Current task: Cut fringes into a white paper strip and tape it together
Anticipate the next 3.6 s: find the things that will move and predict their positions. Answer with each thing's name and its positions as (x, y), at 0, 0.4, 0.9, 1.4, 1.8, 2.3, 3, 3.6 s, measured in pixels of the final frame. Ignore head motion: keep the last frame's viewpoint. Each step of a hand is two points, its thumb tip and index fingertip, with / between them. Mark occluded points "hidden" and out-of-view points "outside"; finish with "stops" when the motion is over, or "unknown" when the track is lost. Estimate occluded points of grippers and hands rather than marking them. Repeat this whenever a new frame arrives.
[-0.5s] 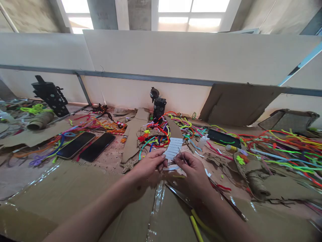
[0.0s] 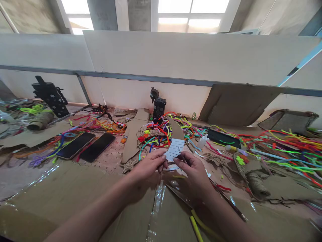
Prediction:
cardboard crescent with white strips: (176, 145) (179, 146) (178, 142) (173, 141) (172, 139) stops
thin white tape roll: (172, 171) (173, 173) (173, 173) (170, 170) (171, 166) (172, 165) (171, 159) (172, 158)
small thread snips: (181, 157) (183, 158) (182, 156) (178, 157) (184, 155) (190, 151) (204, 146) (196, 148)
left hand: (170, 157)/(172, 159) (170, 154)/(170, 162) (172, 162)/(175, 159) (172, 159)/(173, 156) (170, 157)/(170, 153) (173, 158)/(172, 157) (167, 155)/(166, 155) (167, 156)/(168, 155)
right hand: (173, 159)/(173, 159) (173, 159)/(172, 158) (174, 159)/(176, 161) (171, 163)/(172, 164) (174, 161)/(176, 162) (179, 156)/(181, 156) (192, 148)/(194, 148) (183, 155)/(182, 149)

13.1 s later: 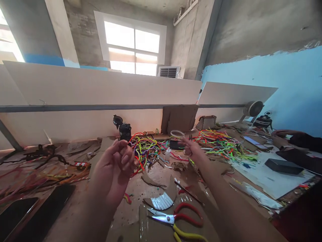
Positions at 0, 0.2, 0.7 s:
left hand: (121, 142)/(125, 146) (120, 141)/(123, 145) (132, 144)/(133, 148)

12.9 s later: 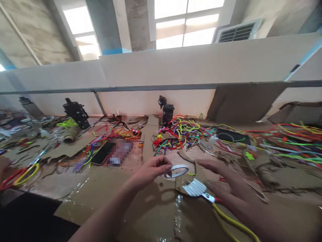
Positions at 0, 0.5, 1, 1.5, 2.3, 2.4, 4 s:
cardboard crescent with white strips: (194, 188) (194, 188) (194, 185) (174, 140) (179, 139) stops
white tape roll: (176, 171) (194, 180) (215, 162) (214, 161) (199, 155) (198, 155) (188, 163)
left hand: (174, 166)/(170, 169) (195, 161)/(191, 166) (183, 193)/(180, 189) (184, 158)/(177, 157) (194, 154)/(188, 152) (194, 154)/(188, 152) (191, 151)/(187, 149)

